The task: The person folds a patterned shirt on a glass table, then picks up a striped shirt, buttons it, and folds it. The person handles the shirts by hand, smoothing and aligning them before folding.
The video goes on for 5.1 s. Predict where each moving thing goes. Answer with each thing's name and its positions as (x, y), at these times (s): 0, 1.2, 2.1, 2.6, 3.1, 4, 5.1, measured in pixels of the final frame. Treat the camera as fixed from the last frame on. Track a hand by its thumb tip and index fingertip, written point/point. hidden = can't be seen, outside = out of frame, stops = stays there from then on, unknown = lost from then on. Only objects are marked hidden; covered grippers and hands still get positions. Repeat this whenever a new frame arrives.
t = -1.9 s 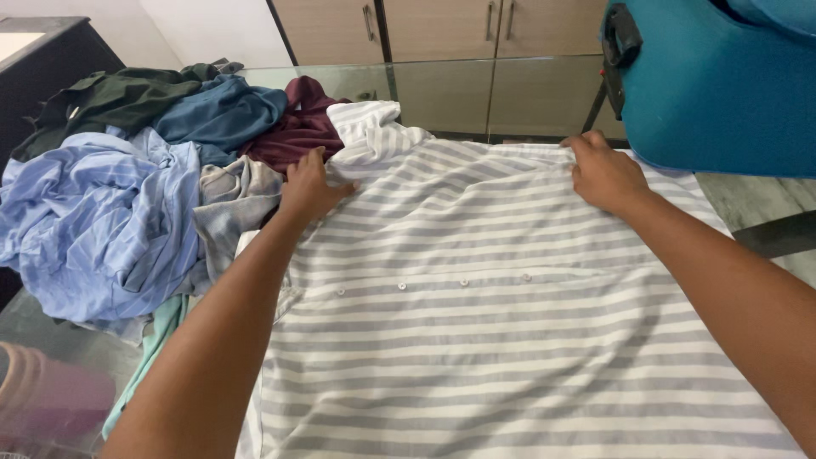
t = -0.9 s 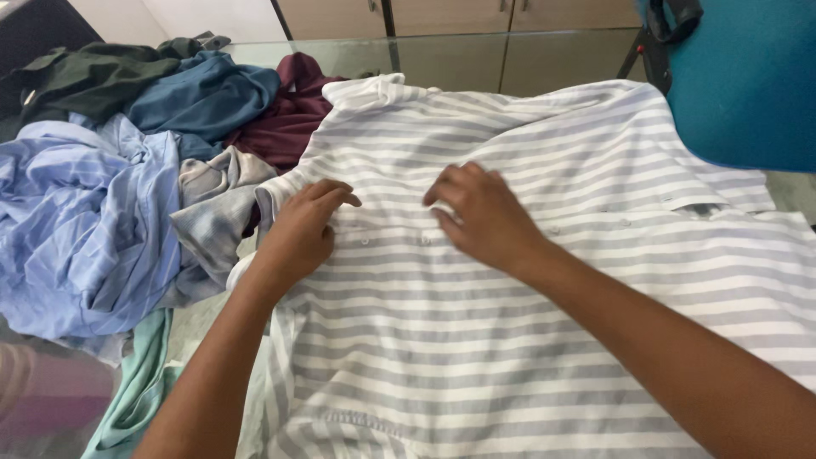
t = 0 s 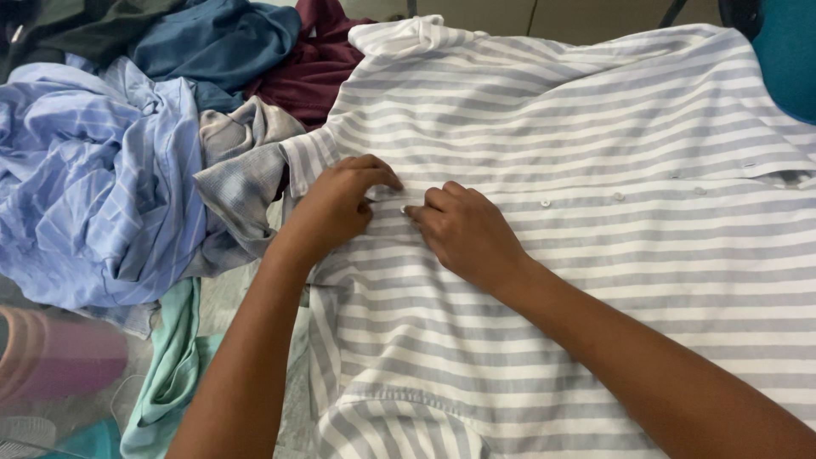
left hand: (367, 205)/(398, 187) (391, 177)/(391, 173) (405, 188)/(400, 181) (401, 186)/(403, 184) (400, 198)/(405, 189) (411, 213)/(410, 189) (402, 192)/(404, 185)
right hand: (416, 224)/(415, 216) (418, 222)/(419, 226) (408, 209)/(408, 199) (409, 205)/(410, 197) (408, 205)/(408, 195) (414, 199)/(418, 194) (410, 198)/(411, 187)

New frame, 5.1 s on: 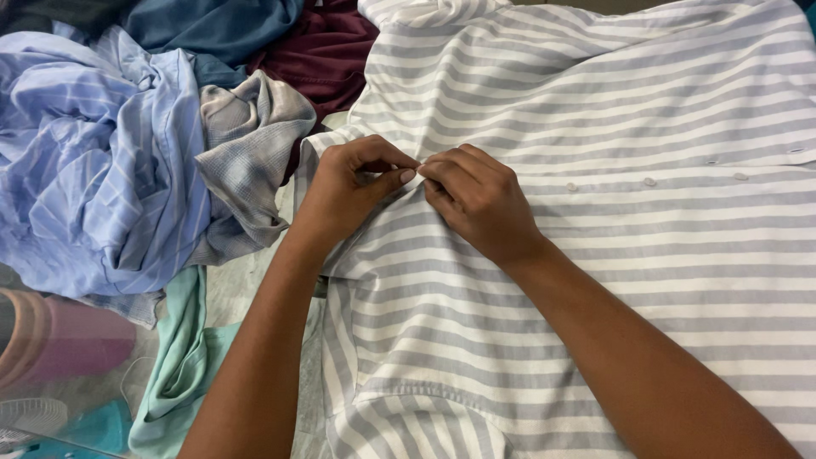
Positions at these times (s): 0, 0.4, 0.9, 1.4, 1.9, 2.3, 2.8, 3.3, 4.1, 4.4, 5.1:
left hand: (412, 176)/(414, 169) (415, 174)/(410, 169) (394, 181)/(387, 145) (372, 170)/(363, 128) (411, 231)/(423, 168) (468, 173)/(466, 160) (468, 168)/(471, 165) (476, 175)/(479, 170) (485, 186)/(482, 190) (488, 188)/(485, 191) (483, 197)/(485, 192)
right hand: (421, 182)/(422, 171) (425, 185)/(428, 176) (426, 208)/(424, 172) (469, 225)/(483, 205) (511, 195)/(519, 173) (509, 193)/(508, 184) (508, 187)/(527, 164) (486, 210)/(488, 199) (496, 212)/(496, 203) stops

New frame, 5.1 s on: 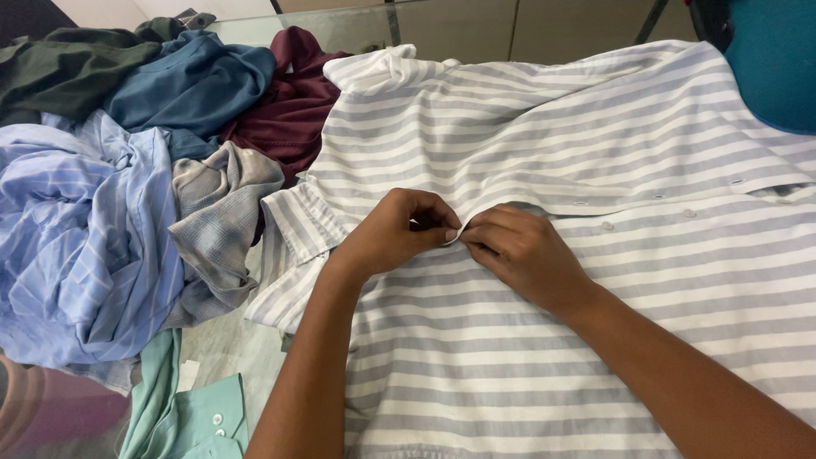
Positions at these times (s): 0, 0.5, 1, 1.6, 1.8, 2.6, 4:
grey and white striped shirt: (547, 259) (547, 260) (549, 261) (550, 258) (549, 258) (549, 256) (595, 273)
left hand: (453, 236)/(455, 231) (458, 243)/(456, 223) (460, 244)/(456, 223) (458, 232)/(458, 224) (460, 232)/(459, 225) (455, 239)/(443, 228) (514, 231)/(526, 206)
right hand: (465, 250)/(462, 239) (469, 244)/(458, 229) (475, 238)/(470, 234) (484, 229)/(476, 227) (488, 227)/(478, 226) (478, 230)/(476, 222) (601, 227)/(598, 211)

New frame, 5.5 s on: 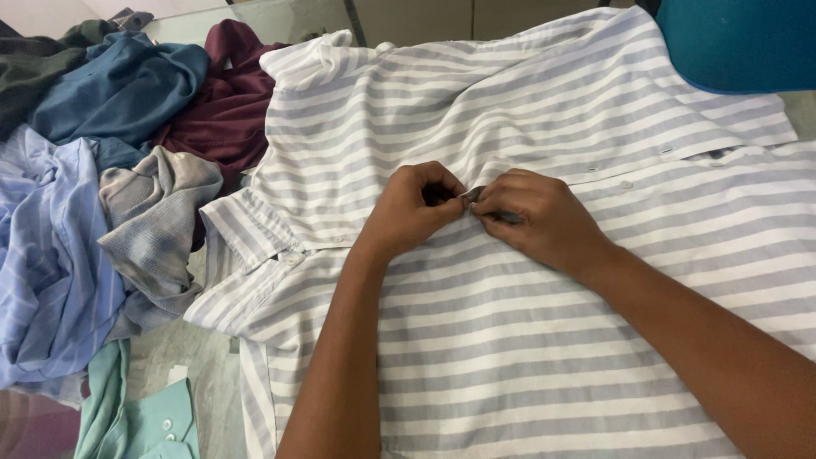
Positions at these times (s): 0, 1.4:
left hand: (465, 203)/(461, 198) (473, 218)/(468, 201)

